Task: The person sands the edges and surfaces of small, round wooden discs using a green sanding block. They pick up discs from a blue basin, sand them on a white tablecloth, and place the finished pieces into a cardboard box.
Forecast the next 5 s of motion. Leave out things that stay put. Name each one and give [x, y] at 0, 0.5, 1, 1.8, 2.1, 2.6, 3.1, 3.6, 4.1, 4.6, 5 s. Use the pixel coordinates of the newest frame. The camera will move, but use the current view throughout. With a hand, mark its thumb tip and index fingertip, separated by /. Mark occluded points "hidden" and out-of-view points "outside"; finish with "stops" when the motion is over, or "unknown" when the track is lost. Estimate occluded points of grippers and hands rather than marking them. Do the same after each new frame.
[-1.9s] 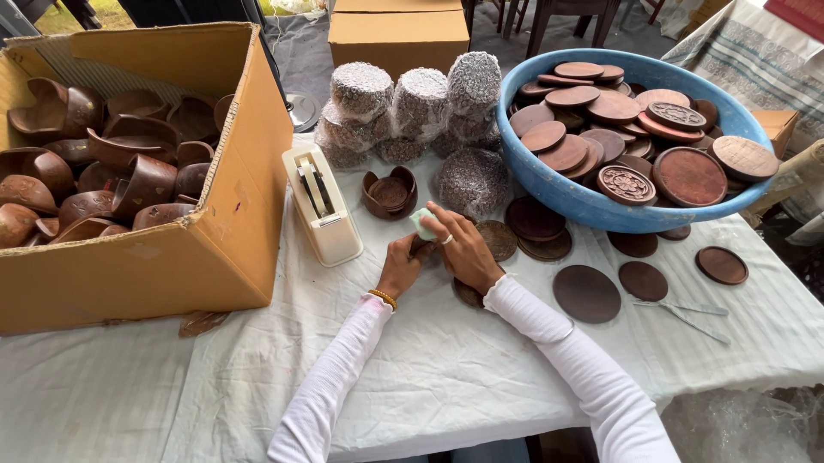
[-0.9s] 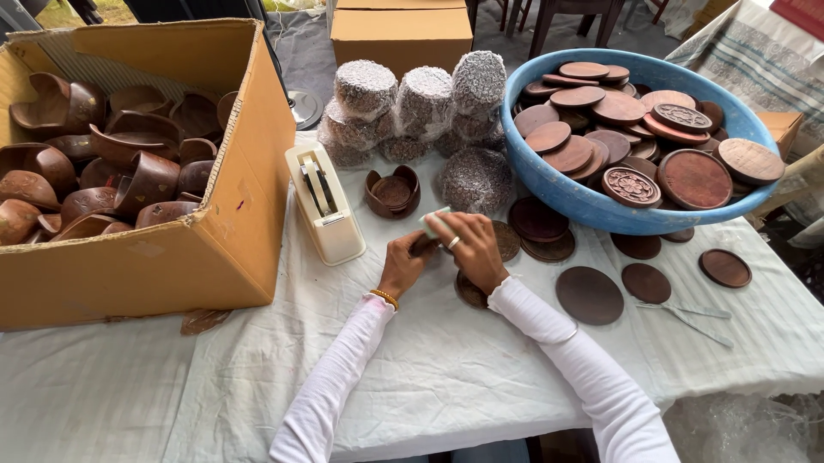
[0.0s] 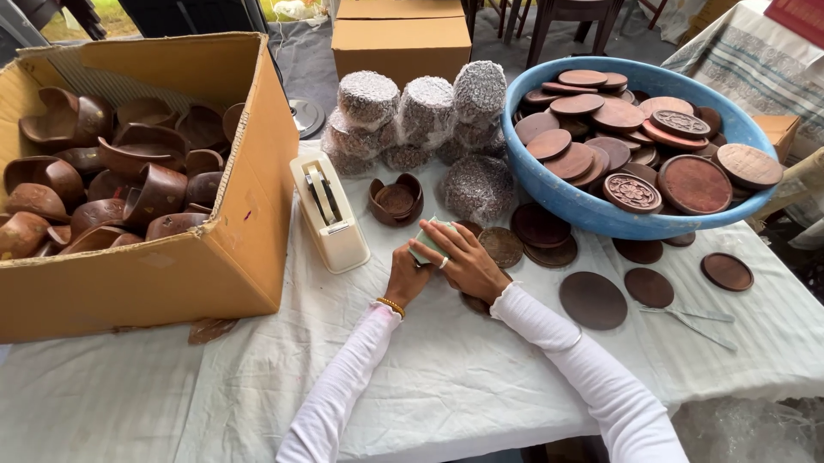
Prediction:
green sanding pad: [430, 243] [441, 235] [439, 233] [444, 231] [430, 255] [436, 253] [447, 235] [447, 238] [435, 241] [433, 233] [442, 235]
right hand: [440, 261]/[413, 239] [450, 244]/[436, 218] [443, 247]/[433, 220] [448, 246]/[437, 224] [437, 263]/[424, 246] [441, 262]/[429, 247] [451, 246]/[446, 222] [452, 243]/[448, 228] [447, 253]/[434, 226] [449, 253]/[430, 228] [456, 249]/[440, 226]

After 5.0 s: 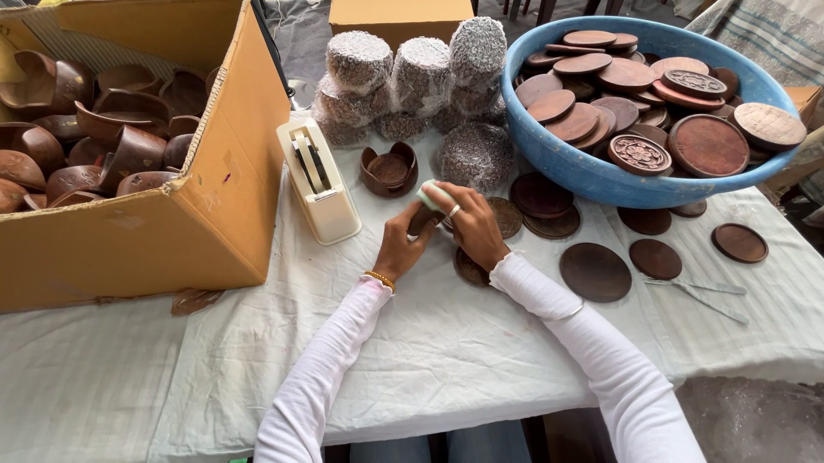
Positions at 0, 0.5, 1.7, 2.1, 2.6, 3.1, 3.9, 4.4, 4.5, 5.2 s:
green sanding pad: [430, 197] [434, 199] [422, 217] [428, 209] [434, 200] [440, 203] [431, 210] [434, 208] [435, 209] [428, 211]
left hand: [433, 221]/[430, 202] [430, 219]/[428, 200] [651, 448]/[708, 426] [526, 226]/[528, 170] [421, 220]/[415, 201] [423, 221]/[417, 211] [430, 225]/[419, 212] [426, 236]/[421, 229] [428, 237]/[421, 229] [430, 226]/[424, 208]
right hand: [446, 213]/[428, 186] [446, 209]/[431, 177] [440, 219]/[416, 212] [439, 218]/[447, 187] [450, 207]/[438, 191] [451, 210]/[442, 185] [444, 216]/[431, 194] [433, 237]/[424, 227] [431, 235]/[425, 226] [440, 223]/[427, 197]

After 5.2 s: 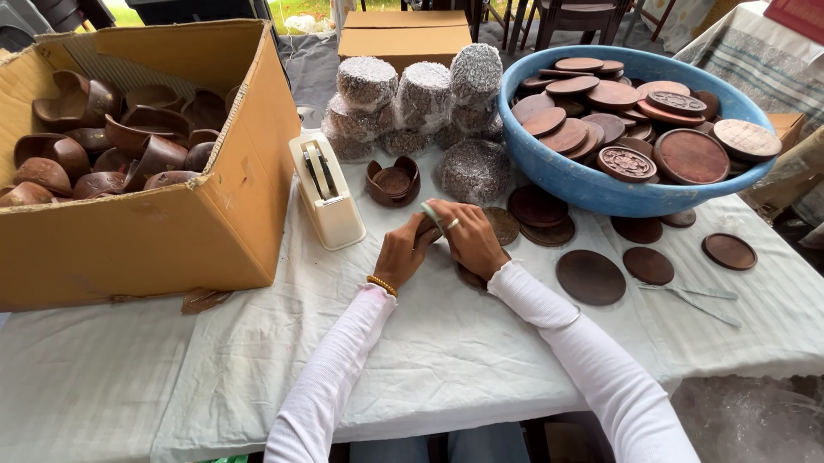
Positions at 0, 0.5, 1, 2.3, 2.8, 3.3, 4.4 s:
left hand: [433, 230]/[427, 214] [430, 232]/[427, 217] [424, 237]/[421, 232] [429, 229]/[420, 220] [430, 230]/[418, 222] [438, 238]/[429, 231] [436, 236]/[425, 228]
right hand: [442, 226]/[430, 201] [437, 227]/[427, 207] [430, 239]/[408, 220] [449, 222]/[438, 194] stops

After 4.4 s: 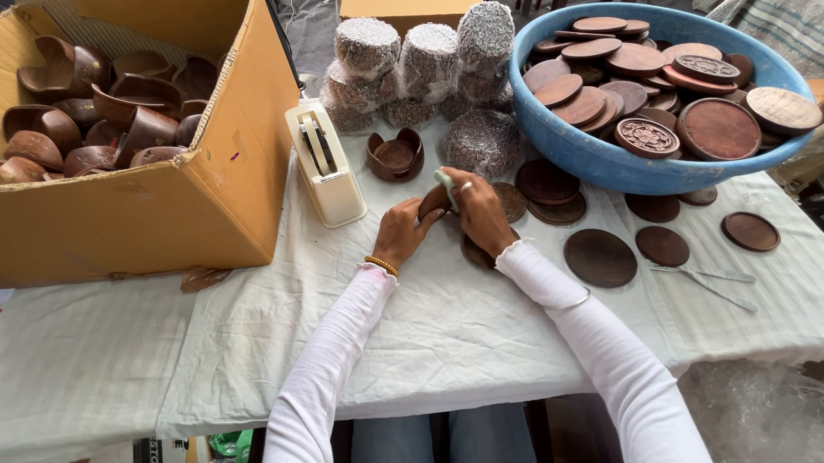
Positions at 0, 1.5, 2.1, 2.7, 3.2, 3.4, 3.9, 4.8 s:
green sanding pad: [447, 188] [429, 191] [430, 194] [422, 165] [413, 175] [431, 167] [435, 171] [414, 167]
dark round wooden disc: [435, 203] [427, 209] [427, 206] [415, 179] [413, 190] stops
left hand: [442, 212]/[430, 204] [431, 208]/[427, 200] [431, 204]/[426, 189] [432, 179]/[424, 167] [426, 182]/[419, 171] [419, 178]/[417, 170] [418, 178]/[415, 171] [422, 187]/[418, 171]
right hand: [456, 192]/[446, 168] [448, 202]/[432, 178] [445, 201]/[440, 183] [436, 175]/[428, 154] [429, 185]/[416, 164] [439, 175]/[436, 159] [439, 181]/[441, 161] [431, 188]/[416, 158]

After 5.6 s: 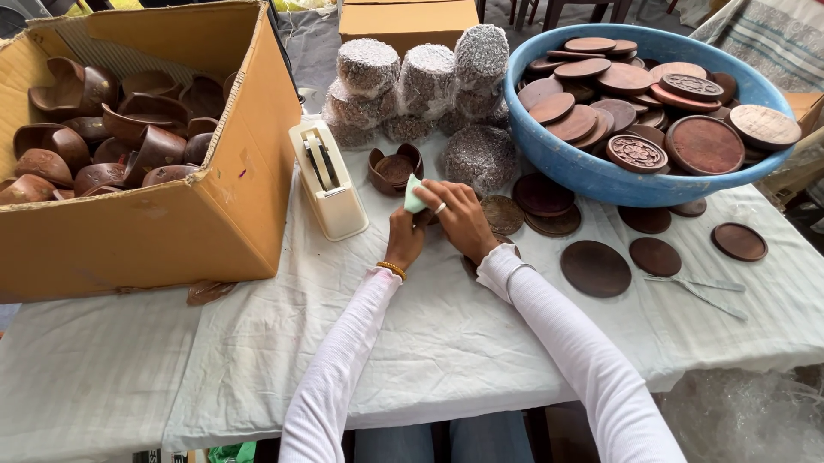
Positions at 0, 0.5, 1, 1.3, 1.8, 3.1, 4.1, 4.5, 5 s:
green sanding pad: [415, 194] [414, 199] [415, 197] [431, 189] [438, 198] [421, 200] [454, 184] [411, 209] [429, 187]
dark round wooden disc: [422, 215] [421, 217] [420, 216] [423, 207] [419, 204] [421, 216] [441, 202] [412, 203] [420, 208]
left hand: [428, 212]/[425, 203] [433, 212]/[425, 208] [432, 210]/[424, 205] [431, 206]/[427, 194] [423, 202]/[416, 193] outside/[583, 459] [425, 205]/[429, 200] [395, 200]/[400, 193] [407, 202]/[415, 188]
right hand: [432, 207]/[418, 187] [432, 210]/[416, 191] [438, 212]/[416, 192] [445, 200]/[436, 181] [442, 199]/[439, 182] [433, 215]/[411, 196] [462, 185]/[461, 173] [427, 222]/[418, 205] [435, 200]/[434, 188]

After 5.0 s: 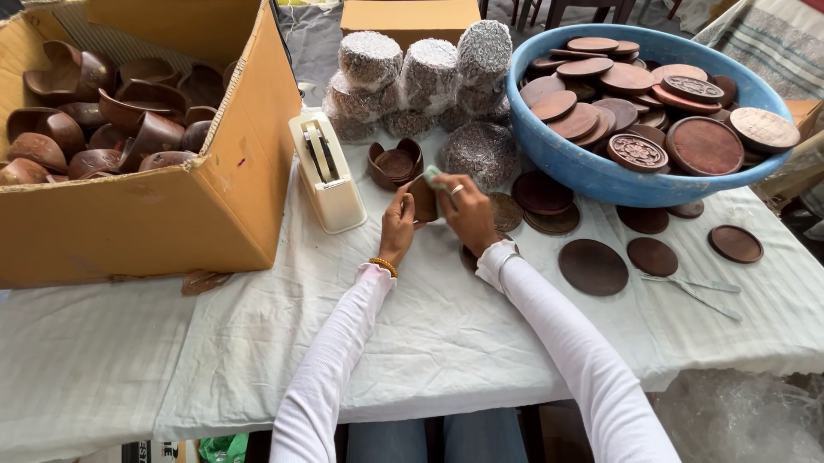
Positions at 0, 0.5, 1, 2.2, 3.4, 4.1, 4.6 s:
green sanding pad: [433, 177] [418, 193] [433, 190] [439, 186] [431, 181] [421, 195] [424, 186]
left hand: [410, 193]/[418, 180] [410, 194]/[416, 181] [426, 207]/[422, 180] [425, 206]/[416, 177] [429, 211]/[423, 183] [426, 215]/[423, 192] [433, 210]/[416, 197]
right hand: [439, 190]/[438, 179] [433, 206]/[420, 190] [442, 199]/[427, 189] [449, 190]/[438, 178] [441, 194]/[426, 179] [433, 208]/[412, 192] [440, 202]/[418, 182]

